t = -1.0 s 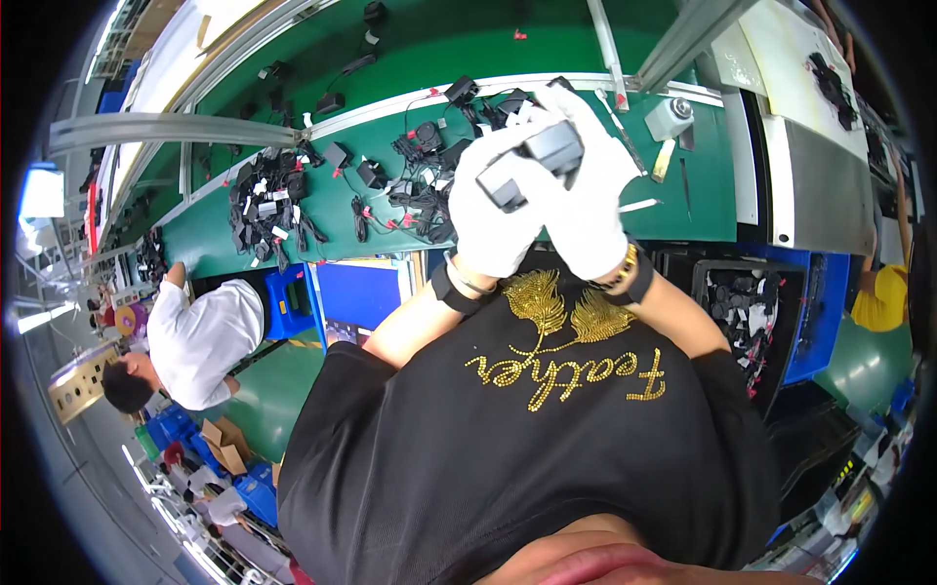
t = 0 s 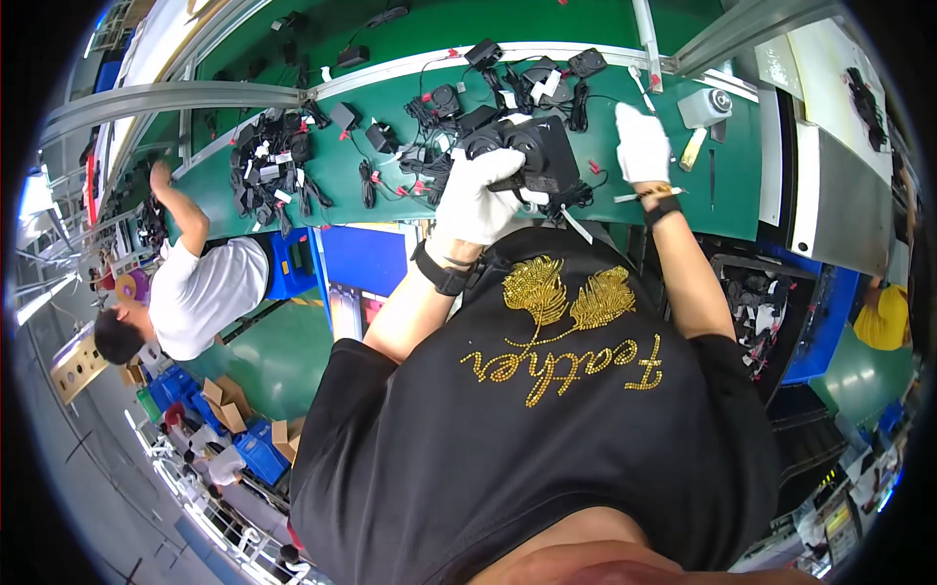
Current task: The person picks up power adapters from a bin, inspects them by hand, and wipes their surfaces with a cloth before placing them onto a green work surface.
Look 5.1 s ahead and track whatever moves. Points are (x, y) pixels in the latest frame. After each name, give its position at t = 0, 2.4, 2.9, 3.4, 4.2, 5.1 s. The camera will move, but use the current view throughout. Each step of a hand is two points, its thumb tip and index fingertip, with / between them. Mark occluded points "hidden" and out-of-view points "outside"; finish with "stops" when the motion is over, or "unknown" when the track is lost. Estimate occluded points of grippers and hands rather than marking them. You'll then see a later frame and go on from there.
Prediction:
pair of black power adapters: (524, 155) (579, 218) (544, 181) (520, 126) (539, 141) (570, 187)
white wiping cloth: (630, 143) (684, 198) hidden hidden (611, 182) (640, 154)
left hand: (512, 161)/(525, 127) (581, 236)/(583, 194) (550, 193)/(540, 155) (532, 145)/(508, 103) (532, 143)/(538, 123) (560, 197)/(572, 154)
right hand: (617, 124)/(618, 113) (685, 141)/(667, 130) (689, 99)/(706, 91) (734, 108)/(736, 97) (614, 187)/(602, 142) (636, 179)/(603, 150)

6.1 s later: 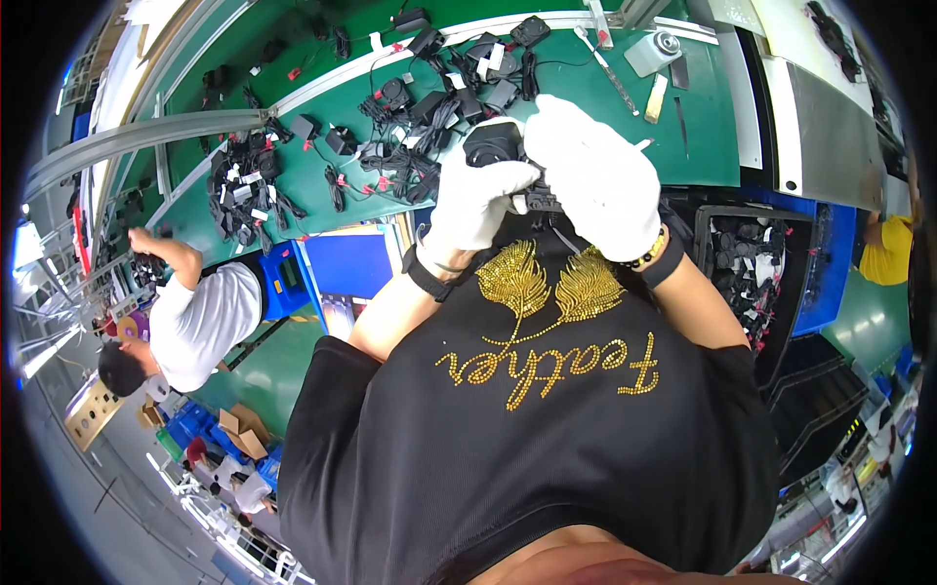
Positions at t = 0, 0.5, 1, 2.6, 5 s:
pair of black power adapters: (505, 154) (530, 170) (553, 208) (505, 161) (500, 166)
white wiping cloth: (556, 135) (597, 82) (550, 107) (577, 172) (582, 112)
white toothbrush: (606, 70) (606, 70) (606, 70) (606, 70) (550, 89)
left hand: (528, 173)/(523, 135) (530, 173)/(526, 135) (553, 242)/(558, 184) (497, 177)/(504, 142) (464, 163)/(506, 138)
right hand: (554, 169)/(540, 133) (626, 116)/(587, 79) (575, 151)/(534, 119) (587, 194)/(572, 161) (582, 122)/(572, 93)

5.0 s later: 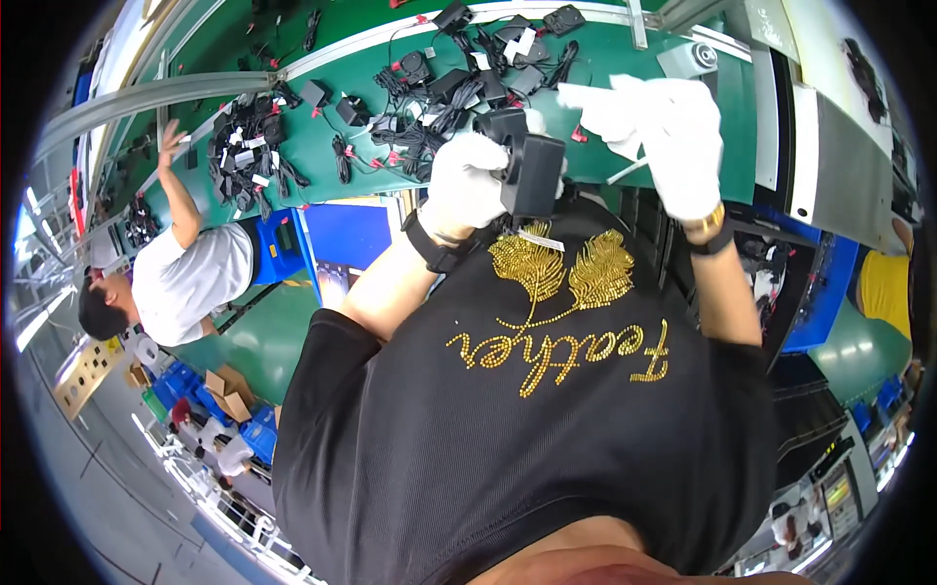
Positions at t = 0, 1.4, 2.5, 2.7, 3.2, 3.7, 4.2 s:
pair of black power adapters: (523, 161) (527, 192) (506, 185) (515, 178) (512, 164) (527, 173) (550, 187)
white wiping cloth: (615, 120) (616, 135) (607, 125) (610, 120) (598, 111) (608, 123) (613, 142)
white toothbrush: (589, 94) (572, 176) (680, 98) stops
left hand: (487, 154)/(532, 132) (499, 168)/(546, 152) (477, 162)/(527, 155) (476, 159)/(531, 153) (474, 154)/(517, 133) (490, 154)/(542, 141) (552, 199)/(533, 172)
right hand: (614, 129)/(609, 99) (626, 169)/(608, 140) (633, 142)/(622, 132) (622, 137)/(616, 129) (607, 78)/(608, 71) (637, 157)/(599, 128) (641, 172)/(602, 159)

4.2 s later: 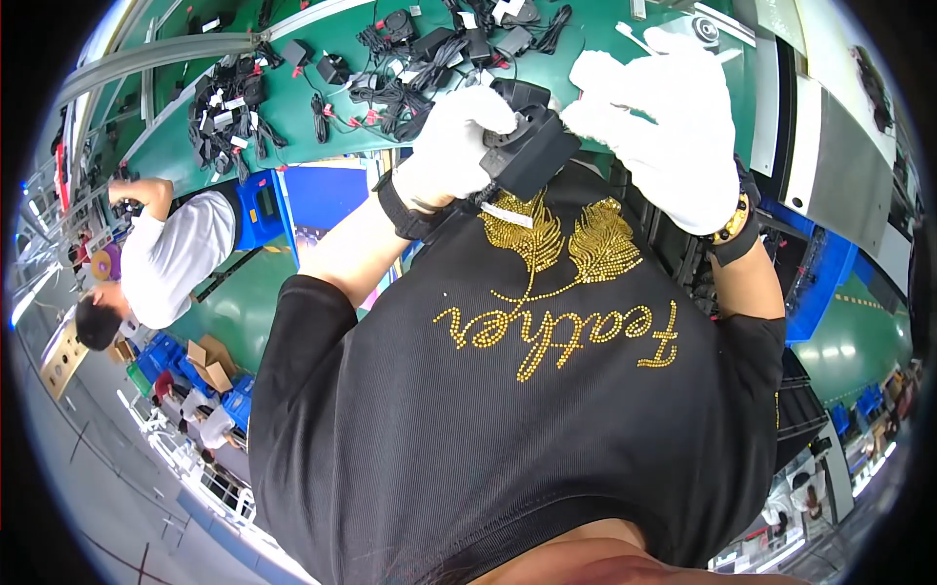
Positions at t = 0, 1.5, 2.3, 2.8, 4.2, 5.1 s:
pair of black power adapters: (527, 142) (493, 112) (496, 125) (514, 41) (729, 262) (705, 267)
white toothbrush: (634, 38) (619, 29) (580, 41) (621, 25) stops
left hand: (530, 155)/(509, 125) (453, 104)/(483, 88) (490, 120)/(490, 99) (539, 34)/(535, 18) outside (753, 217)/(747, 218)
right hand: (627, 128)/(583, 109) (632, 52)/(635, 52) (608, 81)/(604, 68) (505, 81)/(535, 5) (750, 322)/(726, 223) (732, 301)/(723, 236)

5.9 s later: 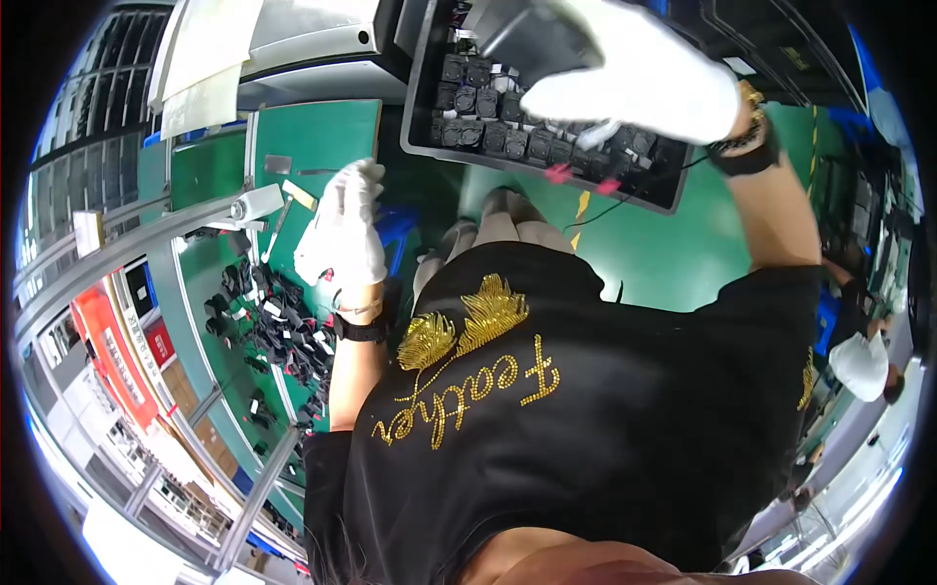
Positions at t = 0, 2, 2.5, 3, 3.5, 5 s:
black power adapter with cable: hidden hidden (257, 317) (230, 379) (243, 378) (264, 371)
black power adapter with cable: hidden hidden hidden (213, 327) (234, 344) (278, 363)
left hand: (355, 175)/(368, 166) (259, 315)/(261, 312) (262, 312)/(251, 313) (223, 393)/(214, 365) (235, 384)/(231, 365) (259, 365)/(254, 346)
right hand: (535, 103)/(511, 6) (241, 228)/(246, 222) (246, 289)/(240, 268) (206, 309)/(223, 346) (249, 358)/(216, 333) (251, 381)/(246, 385)

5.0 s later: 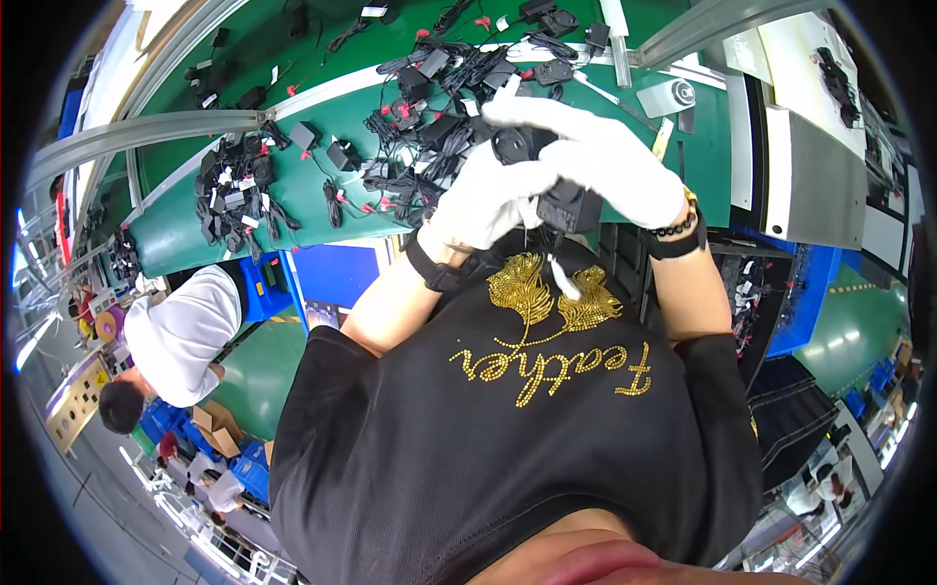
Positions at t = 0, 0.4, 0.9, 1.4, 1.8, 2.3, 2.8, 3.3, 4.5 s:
black power adapter with cable: (518, 148) (535, 181) (549, 202) (524, 172) (511, 112) (629, 50) (598, 67) (690, 110) hidden
black power adapter with cable: (570, 202) (573, 236) (583, 254) (568, 210) (559, 133) (670, 59) (672, 72) (738, 135) hidden
left hand: (555, 160)/(558, 128) (551, 216)/(546, 160) (575, 245)/(573, 198) (566, 203)/(548, 175) (559, 130)/(527, 103) (609, 74)/(618, 42) (513, 17)/(498, 17) (421, 8)/(408, 19) (363, 85)/(347, 90)
right hand: (550, 160)/(505, 123) (522, 167)/(496, 147) (546, 177)/(521, 162) (584, 188)/(573, 161) (551, 179)/(590, 109) (665, 72)/(643, 38) (696, 85)/(637, 26) (768, 175)/(744, 114) unknown

